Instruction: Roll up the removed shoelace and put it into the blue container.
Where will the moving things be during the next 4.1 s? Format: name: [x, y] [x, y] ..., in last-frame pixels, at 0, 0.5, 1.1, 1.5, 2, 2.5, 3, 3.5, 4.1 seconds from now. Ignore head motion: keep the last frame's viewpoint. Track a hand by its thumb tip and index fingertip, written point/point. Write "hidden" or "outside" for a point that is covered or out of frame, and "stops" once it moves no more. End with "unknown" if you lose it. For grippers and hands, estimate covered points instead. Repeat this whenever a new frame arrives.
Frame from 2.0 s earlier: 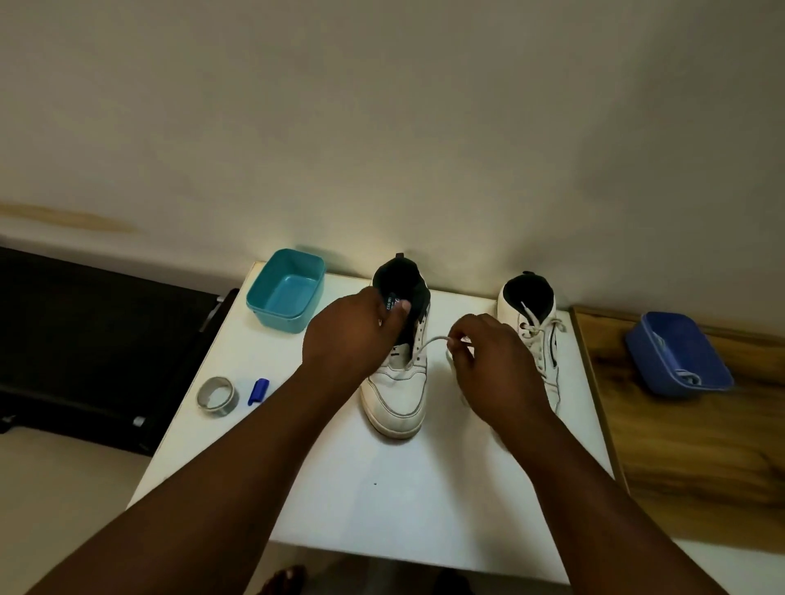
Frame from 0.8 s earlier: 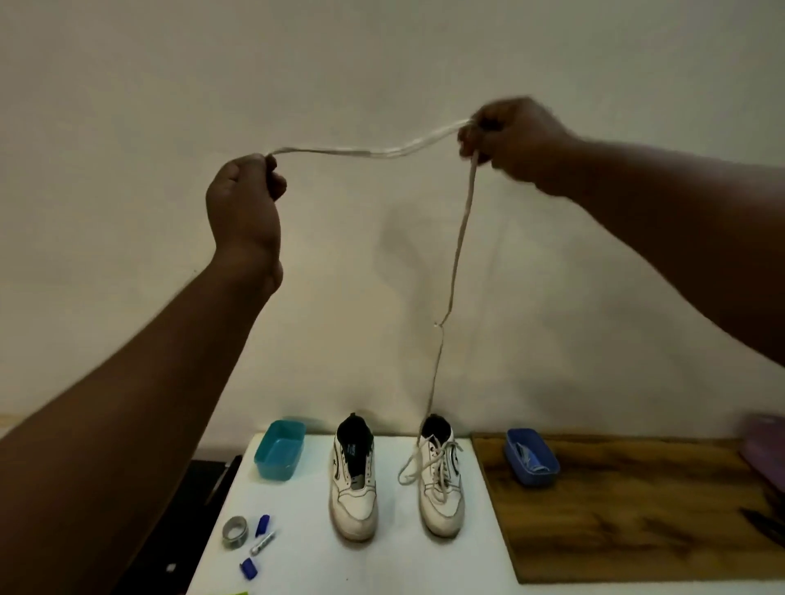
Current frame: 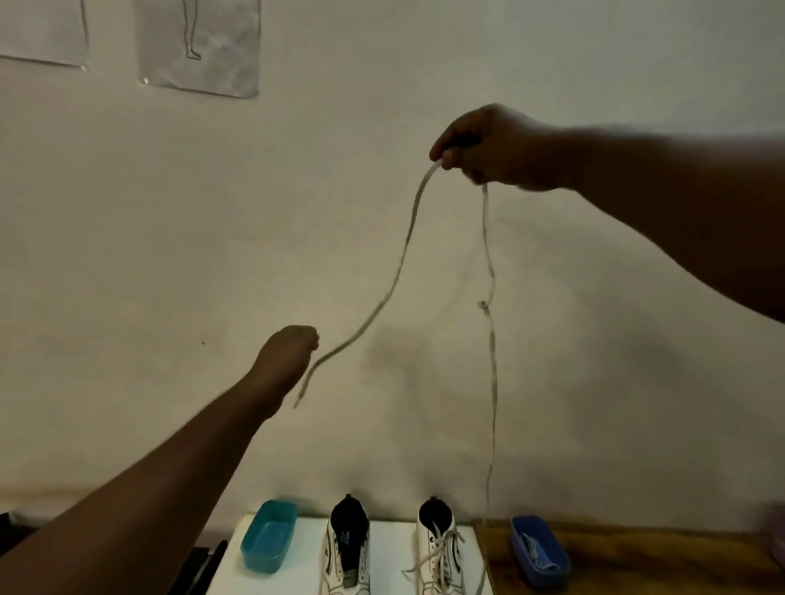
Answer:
white shoelace: [485, 202] [456, 255] [486, 283] [517, 276] [495, 332] [388, 370] [405, 383] [404, 382] [360, 320]
left hand: [315, 339]/[321, 337] [472, 350]/[462, 331] [456, 387]/[434, 362] [413, 309]/[426, 326] [415, 248]/[438, 257] [397, 250]/[420, 248] [362, 265]/[375, 244] [353, 243]/[373, 234] [346, 283]/[352, 249]
right hand: [451, 159]/[439, 160] [425, 175]/[413, 171] [457, 199]/[448, 195] [483, 203]/[474, 202] [479, 285]/[471, 285] [399, 288]/[380, 293] [371, 313]/[363, 326] [362, 289]/[381, 322] [354, 337]/[383, 358]

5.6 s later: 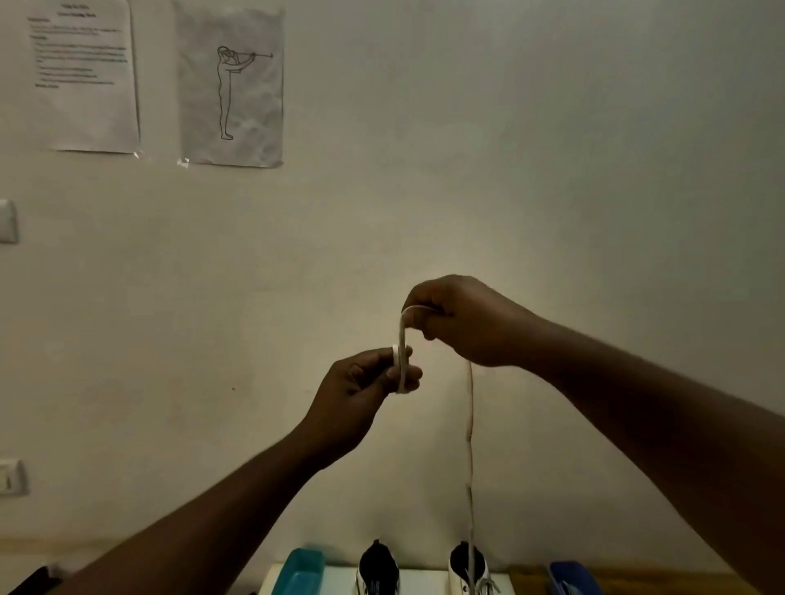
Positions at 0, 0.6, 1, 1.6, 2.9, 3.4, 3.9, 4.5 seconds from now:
white shoelace: [402, 350] [388, 360] [412, 367] [408, 378] [378, 347] [418, 381] [392, 366] [375, 356]
left hand: [396, 369]/[409, 359] [384, 369]/[396, 350] [405, 369]/[425, 360] [395, 385]/[413, 381] [369, 347]/[384, 330] [411, 374]/[433, 375] [388, 370]/[404, 375] [362, 348]/[388, 347]
right hand: [409, 312]/[406, 325] [395, 411]/[408, 431] [415, 344]/[413, 354] [434, 305]/[410, 315] [396, 426]/[397, 441] [408, 352]/[405, 357] [395, 373]/[398, 402] [396, 391]/[401, 408]

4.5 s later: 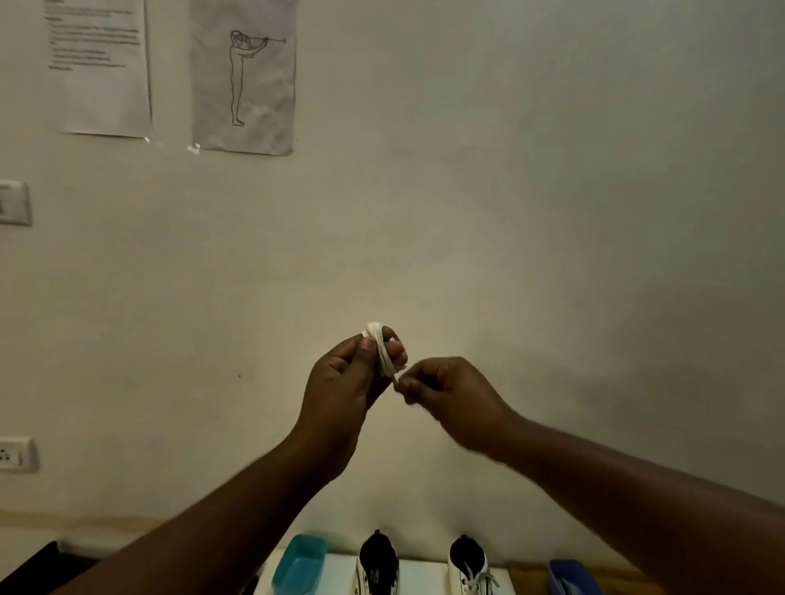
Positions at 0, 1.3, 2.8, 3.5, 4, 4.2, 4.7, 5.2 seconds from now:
white shoelace: [381, 347] [398, 377] [374, 483] [309, 545] [304, 560] [308, 565] [307, 572] [314, 577]
left hand: [369, 338]/[395, 338] [403, 393]/[429, 378] [367, 478]/[357, 473] [267, 562]/[269, 572] [294, 588]/[292, 592] [294, 582]/[295, 586] [295, 574]/[297, 569] [301, 580]/[288, 558]
right hand: [402, 382]/[406, 400] [413, 388]/[407, 382] [381, 480]/[376, 477] [314, 549]/[315, 540] [310, 552]/[320, 551] [309, 560]/[325, 554] [322, 560]/[326, 560] [334, 564]/[333, 555]

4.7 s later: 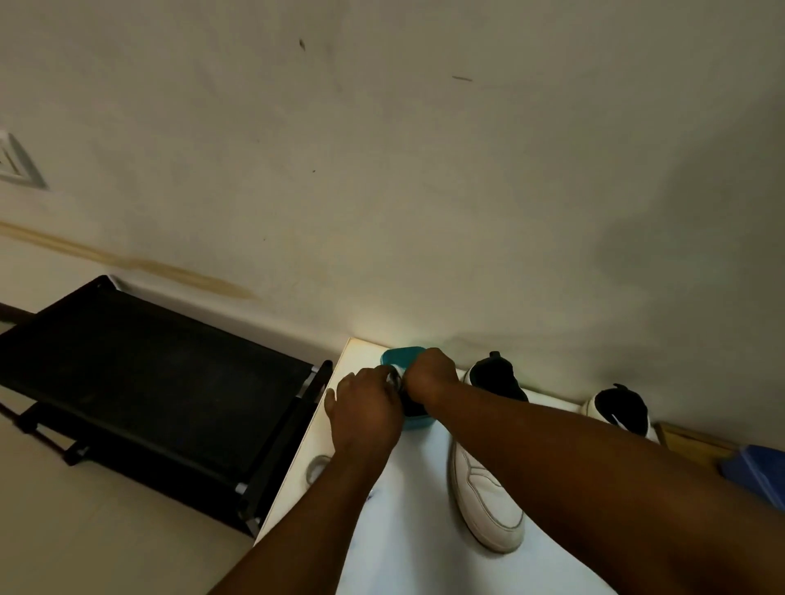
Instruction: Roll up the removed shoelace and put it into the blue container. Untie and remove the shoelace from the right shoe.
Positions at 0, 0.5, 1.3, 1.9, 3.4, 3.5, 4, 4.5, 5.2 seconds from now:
white shoelace: [635, 466] [635, 466] [635, 466] [635, 466] [607, 500] [618, 511] [743, 504] [619, 498] [613, 492]
white sneaker: [619, 413] [619, 413] [619, 413] [619, 413] [619, 413] [619, 413] [618, 533] [614, 526] [615, 524]
left hand: [385, 381]/[386, 373] [391, 388]/[374, 358] [607, 437]/[605, 363] [755, 482]/[755, 386] [587, 473]/[592, 455] [584, 481]/[590, 454] [613, 494]/[606, 475] [579, 474]/[603, 470] [598, 485]/[609, 460]
right hand: [417, 368]/[419, 368] [436, 380]/[433, 368] [609, 474]/[720, 415] outside [617, 489]/[615, 497] [629, 495]/[631, 512] outside [613, 513]/[630, 554] [727, 478]/[717, 484]

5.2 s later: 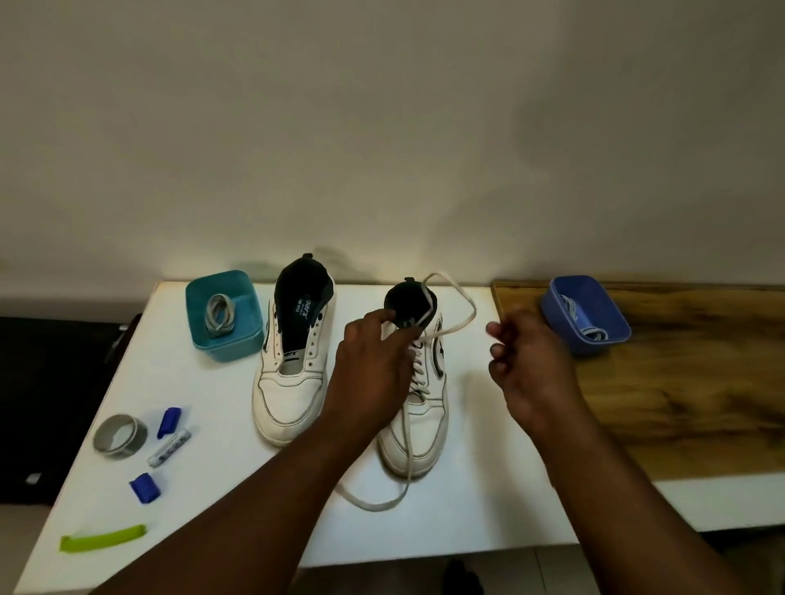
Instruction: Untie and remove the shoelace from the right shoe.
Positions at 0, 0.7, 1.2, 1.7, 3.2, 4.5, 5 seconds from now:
white shoelace: [421, 356] [411, 347] [416, 355] [417, 347] [401, 366] [405, 356] [400, 371]
white sneaker: [417, 384] [412, 386] [414, 387] [408, 384] [399, 388] stops
left hand: [407, 353]/[416, 327] [400, 344]/[406, 327] [406, 343]/[412, 334] [394, 331]/[400, 344] [364, 341]/[383, 335] [367, 342]/[387, 333] [369, 343]/[389, 337]
right hand: [506, 311]/[497, 319] [429, 343]/[430, 340] [417, 338]/[417, 336] [459, 321]/[457, 317] [429, 348]/[427, 345] [469, 316]/[461, 311] [409, 340]/[401, 343]

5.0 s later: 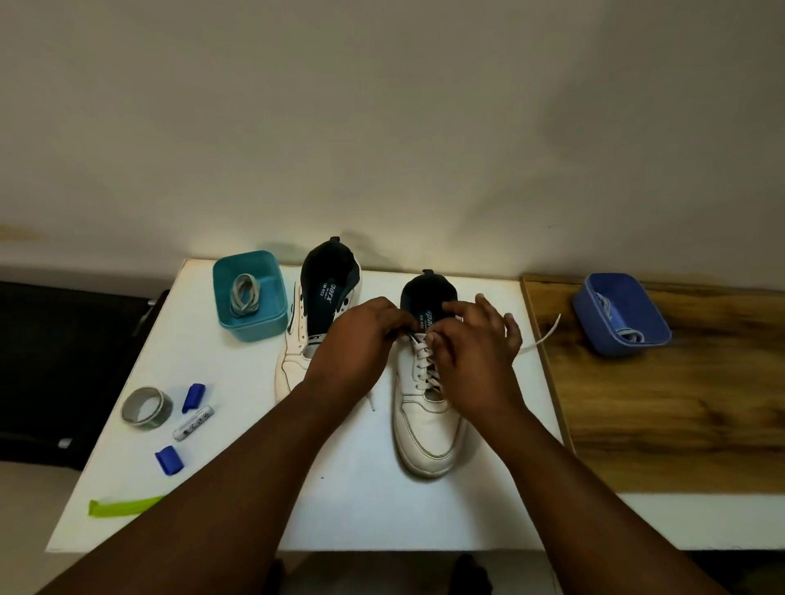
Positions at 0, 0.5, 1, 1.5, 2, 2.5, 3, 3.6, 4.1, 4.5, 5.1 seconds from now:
white shoelace: [426, 362] [445, 347] [427, 354] [428, 357] [426, 358] [426, 361] [420, 357] [417, 363] [410, 361] [411, 362] [434, 350]
left hand: [395, 331]/[415, 327] [390, 321]/[407, 314] [415, 330]/[415, 327] [422, 336]/[423, 310] [426, 336]/[428, 317] [420, 330]/[424, 306] [363, 296]/[366, 313] [403, 321]/[404, 308] [365, 338]/[371, 319] [384, 334]/[394, 319] [402, 325]/[408, 323]
right hand: [436, 331]/[428, 333] [547, 336]/[531, 337] [465, 320]/[467, 315] [453, 338]/[437, 323] [457, 336]/[438, 325] [456, 336]/[439, 325] [465, 337]/[445, 325] [424, 352]/[426, 328] [427, 350]/[429, 320] [422, 348]/[422, 338] [455, 339]/[456, 326]

